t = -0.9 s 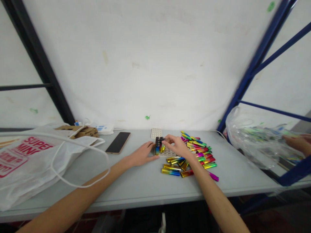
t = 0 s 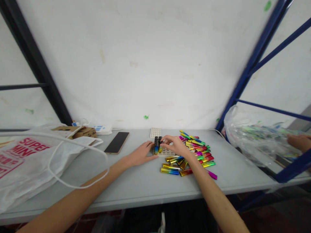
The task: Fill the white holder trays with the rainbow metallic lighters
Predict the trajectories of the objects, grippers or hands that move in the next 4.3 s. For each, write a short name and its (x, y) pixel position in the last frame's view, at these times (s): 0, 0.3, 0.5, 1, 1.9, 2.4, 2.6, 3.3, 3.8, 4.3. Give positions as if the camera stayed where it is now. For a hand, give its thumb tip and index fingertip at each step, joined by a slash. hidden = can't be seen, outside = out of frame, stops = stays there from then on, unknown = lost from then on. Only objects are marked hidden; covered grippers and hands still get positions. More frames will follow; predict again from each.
magenta-gold metallic lighter: (182, 138) (180, 138) (179, 138) (177, 138) (174, 133) (172, 135) (172, 136) (170, 138) (162, 147) (161, 149)
right hand: (160, 145)/(160, 144) (171, 134)/(169, 134) (179, 136)/(177, 133) (177, 138)/(176, 138) (175, 127)/(172, 136) unknown

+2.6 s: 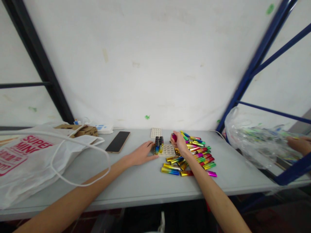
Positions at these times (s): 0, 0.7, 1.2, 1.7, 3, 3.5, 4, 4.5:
magenta-gold metallic lighter: (172, 136) (170, 138) (163, 147) (161, 149) stops
green-gold metallic lighter: (184, 136) (184, 136) (184, 136) (184, 136) (182, 134) (173, 136) stops

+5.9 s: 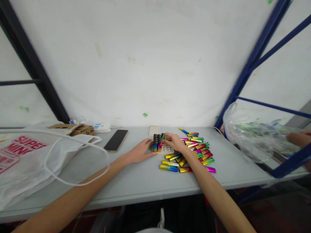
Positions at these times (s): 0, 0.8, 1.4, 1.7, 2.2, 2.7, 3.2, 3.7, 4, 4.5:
blue-gold metallic lighter: (184, 131) (182, 129) (177, 126) (179, 129) (177, 133) (173, 130) (165, 138) (164, 141) stops
right hand: (162, 141)/(165, 142) (182, 129)/(181, 128) (180, 125)/(179, 123) (179, 124)/(177, 126) (176, 128)/(177, 137) (171, 130)/(169, 132) (163, 140)/(165, 141) (163, 142)/(167, 143) (160, 142)/(166, 144) (191, 132)/(188, 127)

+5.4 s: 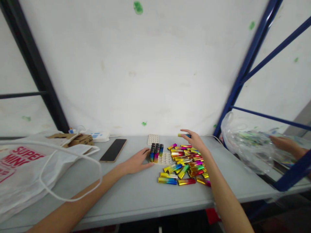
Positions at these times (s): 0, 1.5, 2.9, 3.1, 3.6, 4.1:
blue-gold metallic lighter: (185, 135) (174, 142) (162, 150) stops
right hand: (181, 134)/(180, 132) (168, 140)/(171, 146) (162, 152)/(162, 152) (162, 153)/(167, 154) (190, 130)/(189, 131) (188, 145)/(186, 143)

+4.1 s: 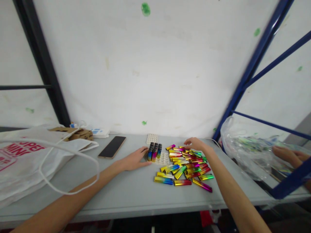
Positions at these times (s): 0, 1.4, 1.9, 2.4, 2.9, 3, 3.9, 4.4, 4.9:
magenta-gold metallic lighter: (171, 147) (172, 139) (169, 140) (169, 143) (170, 142) (168, 143) (159, 155) stops
red-gold metallic lighter: (185, 149) (185, 149) (185, 149) (185, 149) (185, 149) (185, 149) (185, 149) (185, 143) (185, 138)
right hand: (186, 148)/(184, 146) (171, 134)/(170, 134) (165, 136)/(167, 145) (164, 140)/(168, 148) (165, 141)/(166, 147) (165, 143)/(165, 148) (156, 157)/(163, 160) (185, 147)/(184, 147) (184, 138)/(186, 139)

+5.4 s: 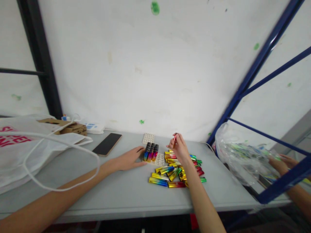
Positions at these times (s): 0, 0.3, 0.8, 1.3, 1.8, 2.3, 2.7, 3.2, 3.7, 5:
red-gold metallic lighter: (174, 139) (171, 143) (171, 144) (169, 144) (160, 154) (154, 156) stops
red-gold metallic lighter: hidden hidden hidden hidden hidden hidden hidden hidden (173, 156) (179, 144)
right hand: (176, 134)/(174, 136) (167, 140)/(167, 146) (167, 143)/(168, 150) (165, 143)/(165, 148) (159, 153)/(162, 159) (152, 158)/(156, 160) (158, 155)/(163, 162) (175, 153)/(174, 152) (173, 156)/(171, 156) (174, 140)/(176, 148)

